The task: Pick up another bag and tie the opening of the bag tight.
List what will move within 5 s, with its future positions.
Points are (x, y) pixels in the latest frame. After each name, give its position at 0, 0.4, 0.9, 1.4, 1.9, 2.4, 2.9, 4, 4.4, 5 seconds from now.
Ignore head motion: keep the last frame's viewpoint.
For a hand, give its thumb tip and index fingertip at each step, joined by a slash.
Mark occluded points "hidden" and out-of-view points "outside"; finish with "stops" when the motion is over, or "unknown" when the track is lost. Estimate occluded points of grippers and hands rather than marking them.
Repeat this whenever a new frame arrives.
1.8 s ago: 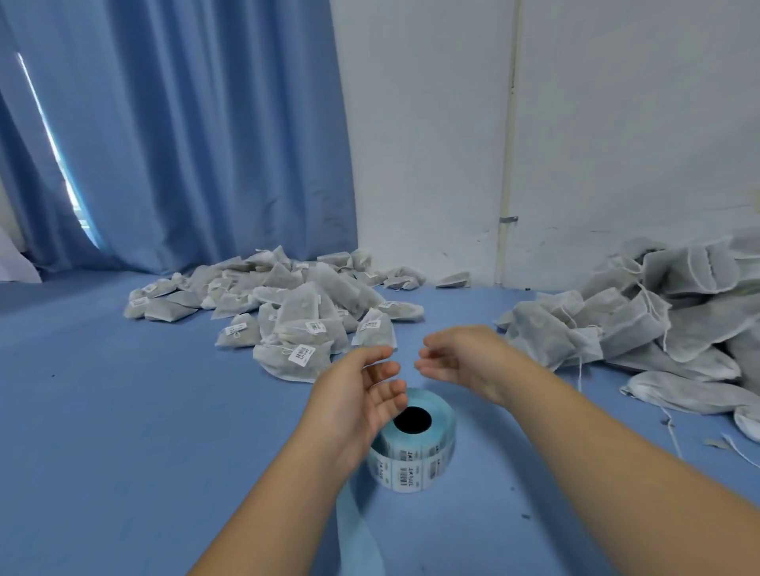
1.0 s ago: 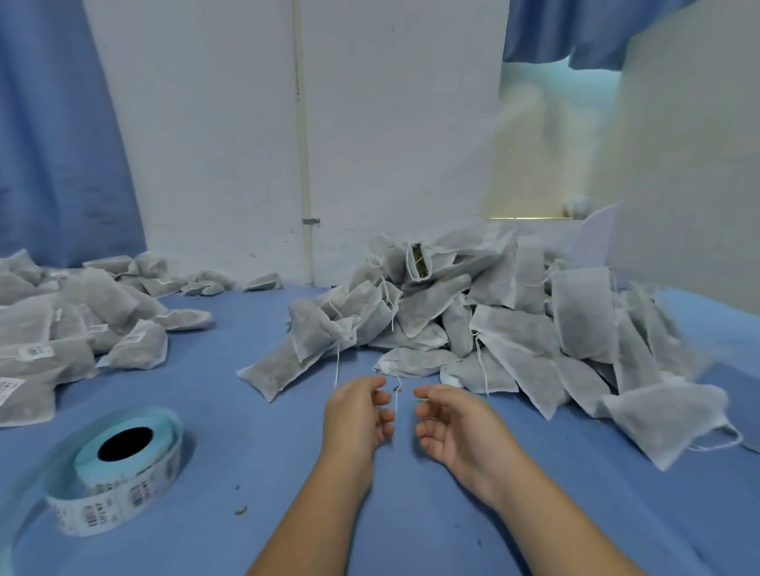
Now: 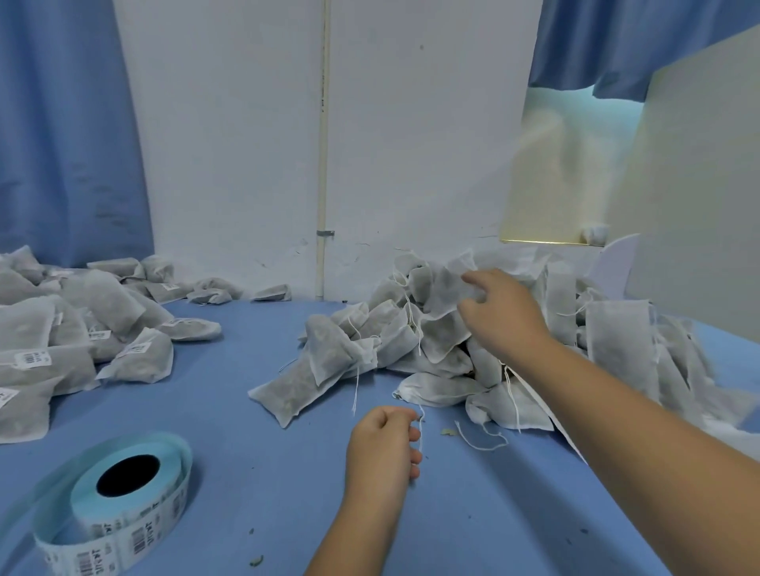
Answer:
white drawstring herb bag: (449, 289) (461, 409) (469, 481) (467, 477) (475, 494) (497, 553) outside outside outside outside
left hand: (406, 419)/(417, 418) (420, 395)/(410, 370) (480, 448)/(457, 431) (513, 464)/(442, 441) (490, 486)/(478, 395) (508, 497)/(501, 402) (493, 509)/(521, 458) (536, 428)/(580, 419) (441, 427)/(474, 409) (541, 465)/(557, 503)
right hand: (469, 297)/(462, 276) (504, 384)/(484, 373) (500, 398)/(490, 387) (482, 425)/(475, 436) (493, 442)/(494, 450) (541, 395)/(558, 439) (594, 377)/(652, 419) (520, 387)/(543, 426) (482, 442)/(491, 469) (497, 418)/(502, 439)

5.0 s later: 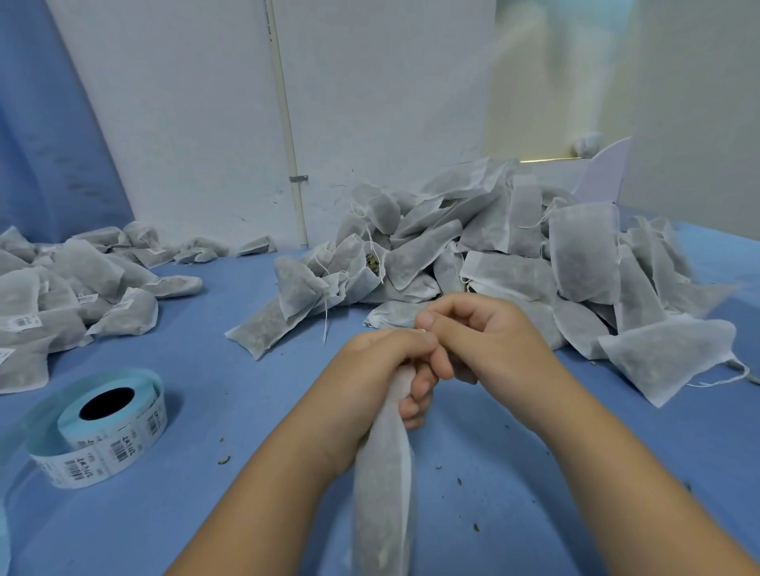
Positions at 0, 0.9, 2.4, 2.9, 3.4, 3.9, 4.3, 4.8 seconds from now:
white drawstring herb bag: (384, 481) (371, 476) (371, 481) (379, 484) (349, 490) (359, 492) (378, 487) (381, 484)
left hand: (440, 350)/(447, 379) (406, 345)/(402, 375) (409, 320)/(412, 353) (409, 330)/(397, 365) (424, 360)/(407, 379) (428, 365)/(423, 378) (429, 356)/(428, 368) (419, 347)/(414, 368)
right hand: (411, 317)/(414, 335) (407, 352)/(404, 363) (408, 344)/(422, 354) (409, 358)/(390, 360) (418, 367)/(425, 372) (416, 358)/(422, 353) (420, 347)/(415, 345) (420, 345)/(422, 360)

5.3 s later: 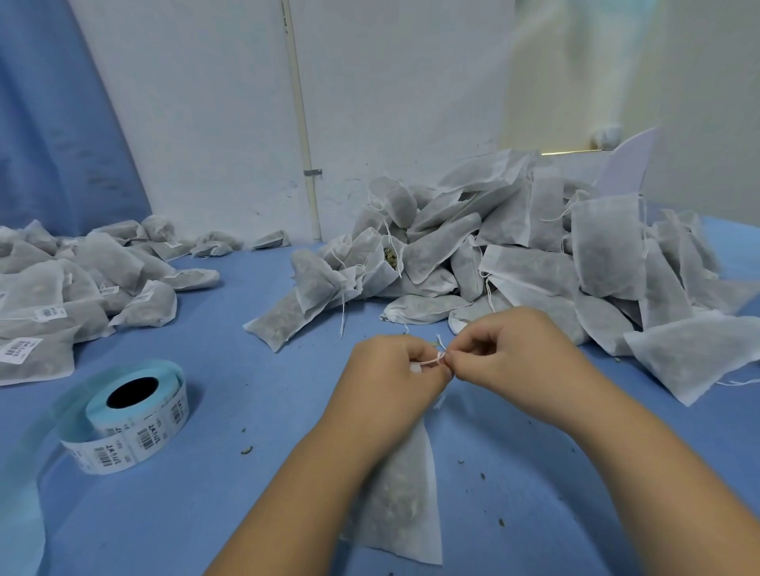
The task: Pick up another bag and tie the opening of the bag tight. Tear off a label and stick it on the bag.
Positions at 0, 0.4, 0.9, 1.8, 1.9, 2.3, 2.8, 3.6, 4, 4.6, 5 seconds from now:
white drawstring herb bag: (400, 493) (389, 472) (391, 458) (412, 392) (410, 390) (417, 372) (348, 343) outside outside (11, 511) outside
roll of barcode labels on blue backing: (131, 412) (131, 412) (131, 412) (131, 412) (131, 412) (131, 412) (131, 412) (131, 412) (122, 412) (140, 394) (145, 395)
left hand: (450, 361)/(448, 376) (419, 328)/(433, 357) (408, 349)/(417, 363) (393, 325)/(409, 340) (391, 322)/(406, 338) (415, 326)/(426, 340) (341, 339)/(352, 325) outside outside (13, 481)/(52, 468) (10, 449)/(38, 467)
right hand: (445, 360)/(444, 371) (467, 337)/(467, 347) (476, 321)/(475, 336) (424, 371)/(425, 377) (422, 373)/(422, 381) (428, 357)/(420, 361) (425, 353)/(408, 362) outside (13, 530)/(22, 539) (53, 489)/(21, 478) (56, 507)/(31, 506)

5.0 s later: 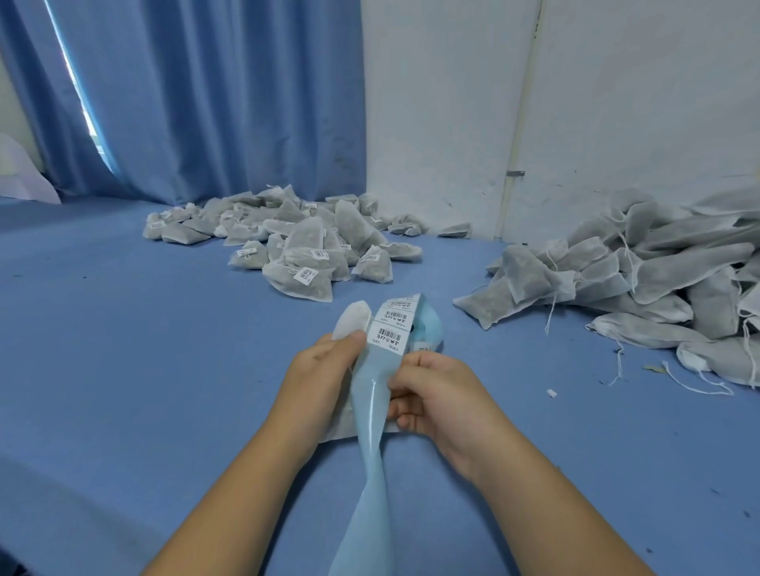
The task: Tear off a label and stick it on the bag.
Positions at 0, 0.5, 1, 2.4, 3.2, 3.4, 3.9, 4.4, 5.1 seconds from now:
white drawstring herb bag: (350, 378) (365, 375) (379, 375) (332, 387) (595, 247) (694, 275) (672, 381) (664, 378) (639, 369)
roll of barcode labels on blue backing: (412, 331) (410, 329) (413, 330) (401, 339) (473, 353) (410, 340) stops
white barcode label: (388, 337) (395, 350) (400, 354) (474, 355) (630, 344) (715, 315) (683, 328) (684, 327) (641, 343)
left hand: (363, 338)/(378, 355) (384, 367)/(396, 376) (381, 377)/(401, 381) (335, 349)/(332, 390) (532, 224)/(588, 216) (616, 245)/(679, 237) (624, 353)/(650, 340) (609, 349)/(650, 339) (644, 358)/(611, 312)
right hand: (387, 385)/(384, 378) (388, 368)/(386, 366) (394, 368)/(396, 375) (495, 354)/(490, 363) (649, 348)/(649, 353) (733, 324)/(739, 330) (704, 335)/(704, 339) (705, 335)/(703, 333) (643, 354)/(655, 359)

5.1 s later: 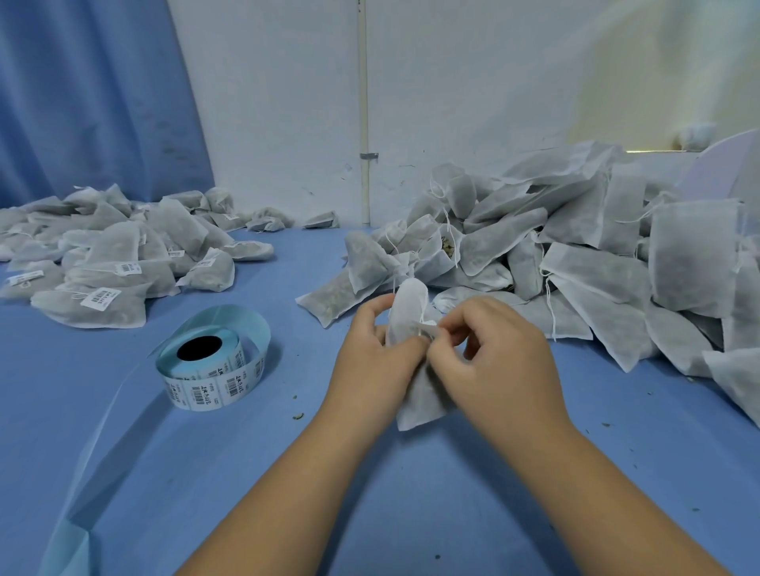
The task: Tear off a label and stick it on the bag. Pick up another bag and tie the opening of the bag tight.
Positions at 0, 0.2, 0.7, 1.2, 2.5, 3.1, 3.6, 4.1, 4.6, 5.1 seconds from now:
white drawstring herb bag: (416, 359) (413, 357) (409, 354) (442, 363) (274, 272) (131, 232) (170, 251) stops
white barcode label: (432, 325) (420, 326) (416, 324) (436, 343) (272, 251) hidden hidden (176, 252) stops
left hand: (437, 341)/(412, 294) (435, 340)/(410, 299) (415, 334)/(404, 306) (443, 358)/(439, 320) (231, 271)/(237, 285) (122, 242)/(100, 239) (230, 207)/(236, 207) (369, 320)/(383, 313) (374, 323)/(391, 317) (375, 325)/(393, 318)
right hand: (436, 336)/(443, 340) (428, 339)/(428, 340) (413, 360)/(397, 346) (434, 321)/(438, 333) (293, 275)/(280, 291) (328, 306)/(308, 313) (342, 303)/(327, 307) (426, 290)/(417, 288) (417, 287)/(419, 242) (433, 281)/(439, 280)

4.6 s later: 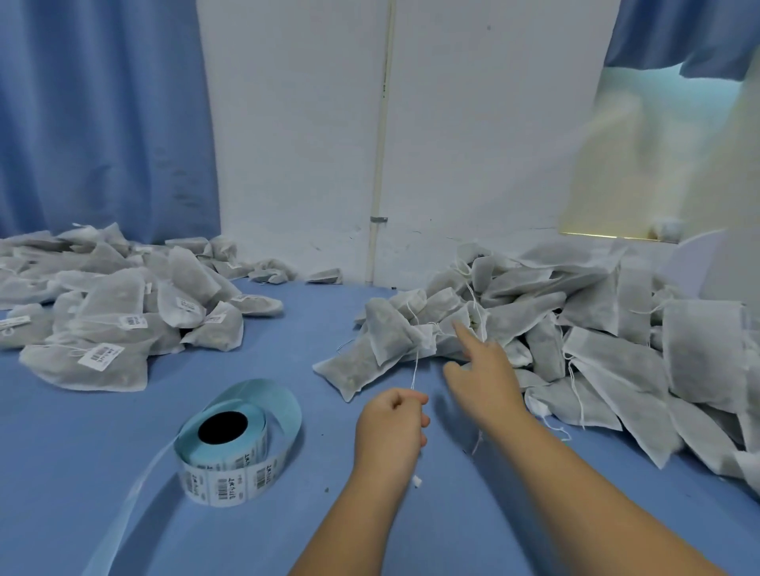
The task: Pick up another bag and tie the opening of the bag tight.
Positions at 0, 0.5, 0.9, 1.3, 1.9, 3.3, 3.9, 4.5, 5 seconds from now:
white drawstring herb bag: (457, 333) (470, 333) (494, 376) (477, 432) (461, 442) (550, 482) (506, 507) (523, 532) (466, 571)
left hand: (408, 403)/(427, 398) (410, 406)/(429, 400) (414, 391)/(429, 381) (521, 409)/(463, 339) (493, 429)/(498, 389) (614, 498)/(605, 467) (624, 440)/(631, 465) (577, 390)/(622, 399) (534, 423)/(552, 415)
right hand: (449, 365)/(449, 318) (465, 360)/(471, 360) (529, 381)/(515, 361) (508, 396)/(508, 391) (525, 444)/(521, 458) (636, 352)/(677, 411) (657, 368)/(691, 408) (563, 380)/(576, 416) (545, 415)/(556, 441)

